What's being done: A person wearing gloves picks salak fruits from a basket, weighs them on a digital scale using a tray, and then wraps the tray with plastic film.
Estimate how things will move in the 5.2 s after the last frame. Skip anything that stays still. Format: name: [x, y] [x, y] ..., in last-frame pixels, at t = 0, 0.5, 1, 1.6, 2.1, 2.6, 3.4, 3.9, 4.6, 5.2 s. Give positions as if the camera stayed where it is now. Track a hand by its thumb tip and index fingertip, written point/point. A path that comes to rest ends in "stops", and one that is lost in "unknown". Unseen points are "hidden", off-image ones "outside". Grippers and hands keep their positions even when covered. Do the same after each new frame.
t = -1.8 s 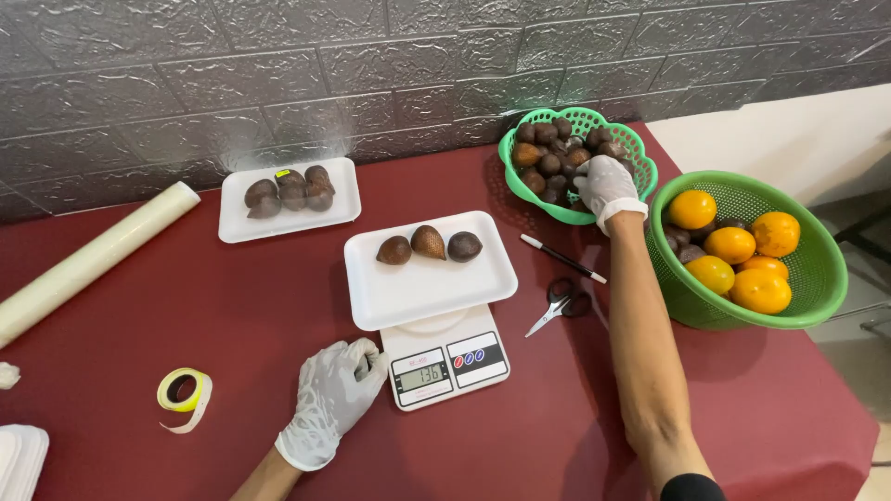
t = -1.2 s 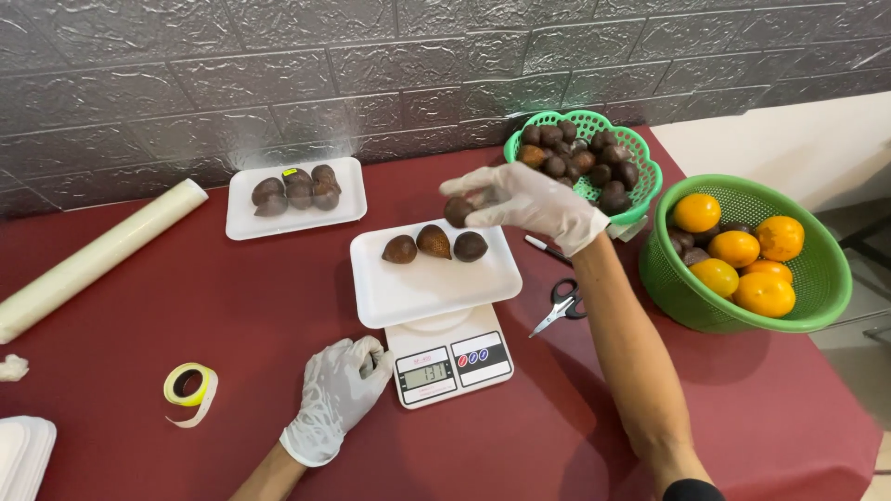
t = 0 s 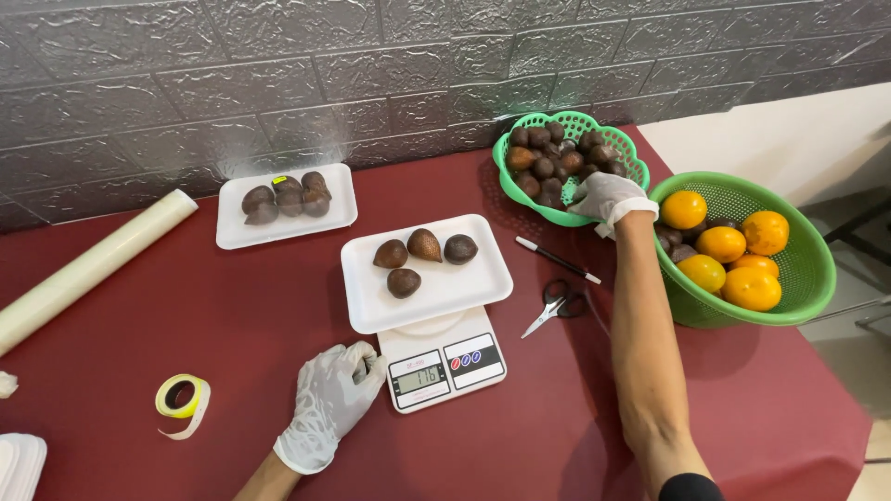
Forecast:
dark pointed salak fruit: hidden hidden [447, 239] [438, 273] stops
orange-brown salak fruit: [519, 159] [519, 159] [519, 159] [519, 159] [519, 159] [516, 158] [502, 191] [471, 270] stops
right hand: [573, 213]/[577, 205] [558, 177]/[566, 167] [449, 240]/[442, 229] [429, 280]/[449, 260] [532, 161]/[526, 134] [513, 173]/[523, 153] [503, 172]/[510, 187] [453, 260]/[462, 249] [487, 211]/[490, 215] [520, 210]/[519, 208]

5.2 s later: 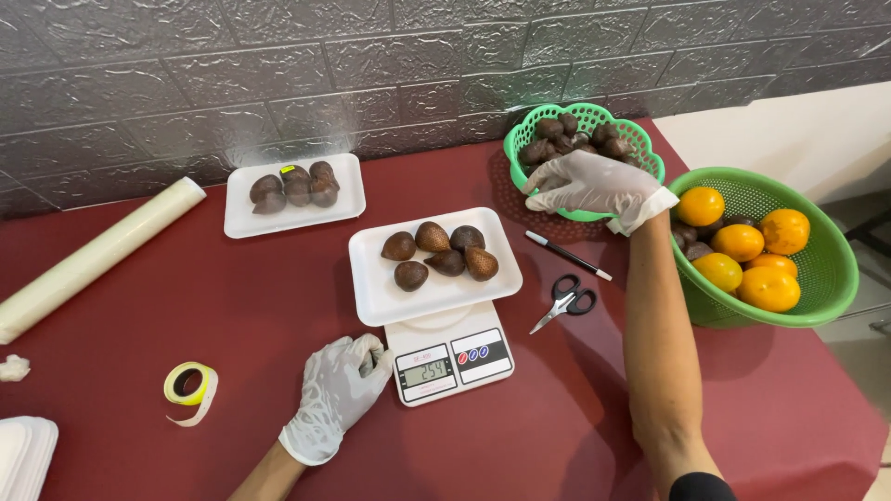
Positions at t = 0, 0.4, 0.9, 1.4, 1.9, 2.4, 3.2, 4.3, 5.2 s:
white foam tray: [434, 266] [434, 266] [434, 266] [434, 270] [396, 305] [369, 287] [360, 283] [402, 323] [412, 331]
white digital scale: [447, 347] [447, 347] [447, 347] [447, 347] [447, 347] [447, 347] [441, 313] [456, 190] [456, 190]
round brown salak fruit: [411, 276] [411, 276] [411, 276] [411, 276] [363, 319] [325, 298] [306, 302] [358, 351] [358, 351]
dark pointed salak fruit: [445, 262] [445, 262] [445, 262] [445, 262] [404, 302] [358, 306] [287, 328] [355, 346] [389, 355]
orange-brown salak fruit: [480, 263] [480, 263] [480, 263] [480, 263] [441, 308] [396, 286] [324, 311] [396, 345] [424, 339]
brown salak fruit: [398, 246] [398, 246] [398, 246] [398, 246] [352, 289] [323, 267] [315, 265] [372, 306] [372, 306]
left hand: [385, 356]/[369, 369] [373, 347]/[371, 356] [342, 325]/[349, 305] [345, 322]/[340, 287] [303, 309]/[337, 296] [280, 305]/[304, 292] [283, 309]/[300, 295] [336, 315]/[345, 300] [413, 367]/[378, 306]
right hand: [530, 204]/[529, 203] [494, 207]/[495, 204] [483, 214]/[483, 207] [481, 227]/[479, 224] [447, 260]/[445, 248] [485, 304]/[475, 280] [471, 375]/[456, 344] [442, 329]/[435, 280] [429, 366]/[405, 294]

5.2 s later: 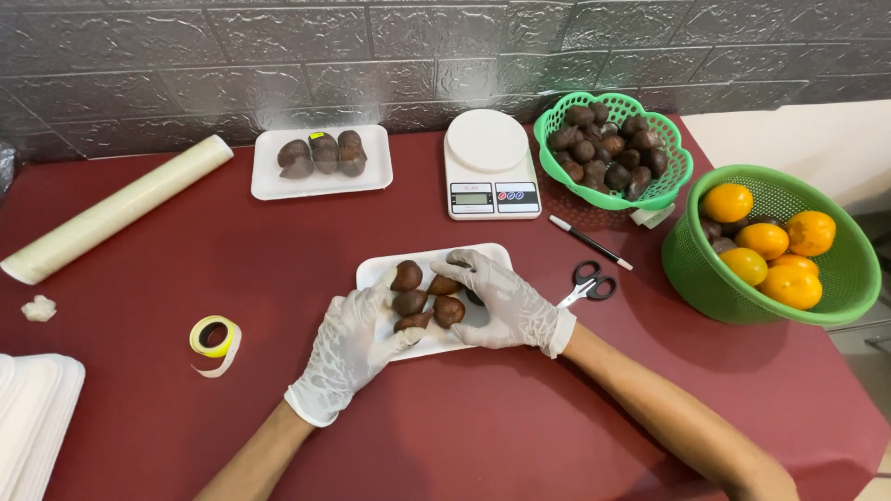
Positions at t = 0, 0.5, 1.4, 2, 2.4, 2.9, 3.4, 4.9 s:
round brown salak fruit: [408, 301] [408, 301] [408, 301] [408, 301] [433, 292] stops
dark pointed salak fruit: [412, 323] [428, 325] [439, 327] [441, 329] [437, 323] [430, 318] stops
brown salak fruit: [406, 276] [406, 276] [414, 276] [407, 280] [400, 286] [403, 295] [406, 300] [400, 295]
left hand: [437, 336]/[405, 275] [446, 342]/[386, 248] [449, 343]/[408, 260] [447, 354]/[422, 267] [437, 338]/[424, 274] [440, 344]/[407, 269] [427, 333]/[415, 269] [381, 292]/[361, 257]
right hand: [452, 337]/[434, 265] [443, 353]/[422, 258] [454, 348]/[431, 251] [469, 340]/[435, 262] [456, 347]/[430, 268] [442, 344]/[431, 259] [435, 337]/[435, 258] [520, 297]/[521, 259]

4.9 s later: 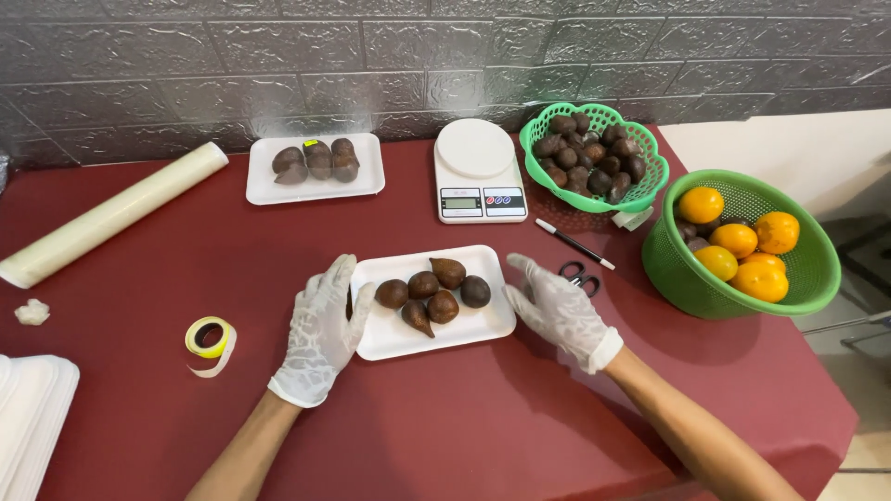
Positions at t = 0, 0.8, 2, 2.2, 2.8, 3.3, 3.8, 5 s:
white foam tray: [430, 302] [466, 306] [542, 300] stops
roll of plastic film: [113, 216] [113, 216] [113, 216] [113, 216] [124, 221] [189, 228] [430, 313] [398, 303]
round brown salak fruit: [422, 285] [456, 297] [531, 297] stops
dark pointed salak fruit: [418, 317] [483, 319] [561, 306] stops
orange-brown salak fruit: [443, 306] [486, 293] [550, 282] stops
brown salak fruit: [391, 294] [448, 328] [542, 330] stops
left hand: [373, 290]/[352, 258] [394, 336]/[390, 340] [140, 270]/[111, 247] [148, 261]/[109, 237] [123, 243]/[92, 235] [191, 270]/[159, 246] [401, 353]/[427, 334] [383, 355]/[411, 343]
right hand: [506, 294]/[507, 259] [520, 293]/[534, 262] [571, 291]/[568, 266] [574, 282]/[576, 266] [576, 297]/[576, 279] [585, 299]/[583, 286] [467, 252]/[445, 194] [421, 251]/[394, 223]

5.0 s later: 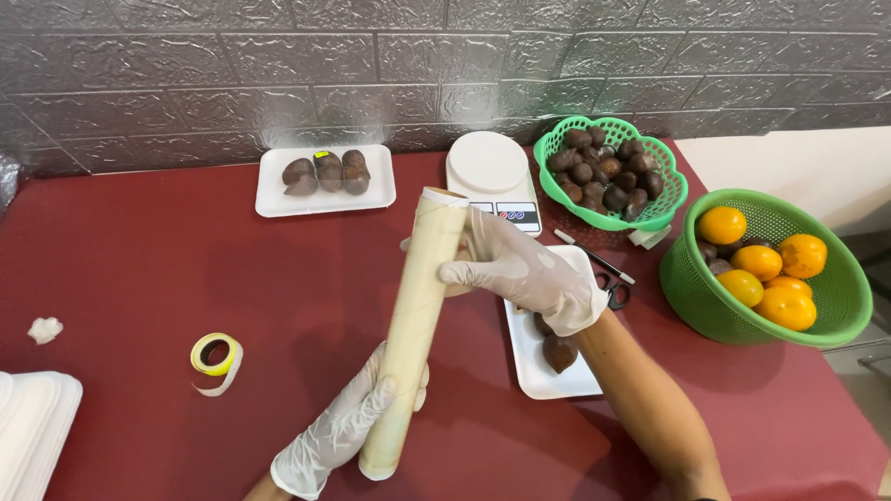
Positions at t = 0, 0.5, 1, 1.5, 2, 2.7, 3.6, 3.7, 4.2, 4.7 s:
roll of plastic film: [414, 334] [417, 334] [424, 337] [428, 338] [426, 343] [392, 326] [376, 325] [374, 324] [364, 319] [388, 310]
left hand: [394, 382]/[422, 367] [396, 380]/[422, 365] [406, 389]/[427, 360] [408, 390]/[424, 345] [405, 393]/[430, 362] [379, 376]/[405, 363] [358, 363]/[398, 337] [357, 368]/[396, 339] [351, 361]/[393, 340] [378, 377]/[357, 308]
right hand: [437, 276]/[408, 243] [448, 247]/[430, 183] [444, 245]/[436, 194] [482, 228]/[440, 192] [490, 229]/[442, 197] [424, 269]/[376, 252] [391, 317]/[363, 258] [391, 313]/[358, 268] [386, 322]/[350, 258] [424, 252]/[417, 249]

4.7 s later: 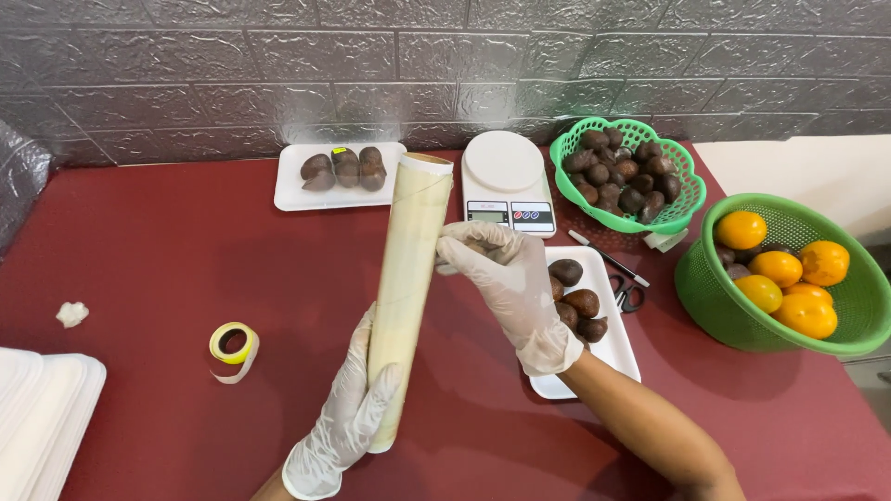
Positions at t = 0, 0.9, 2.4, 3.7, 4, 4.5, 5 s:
roll of plastic film: [405, 302] [420, 307] [343, 283] [400, 369] [404, 375] [402, 375] [393, 365]
left hand: [394, 368]/[374, 300] [404, 371]/[388, 304] [384, 347]/[381, 310] [405, 376]/[384, 291] [413, 383]/[393, 300] [409, 386]/[383, 301] [402, 378]/[363, 302]
right hand: [443, 246]/[435, 243] [487, 208]/[474, 193] [474, 217]/[458, 201] [432, 277]/[400, 278] [435, 266]/[408, 230] [464, 250]/[411, 219] [438, 251]/[428, 246]

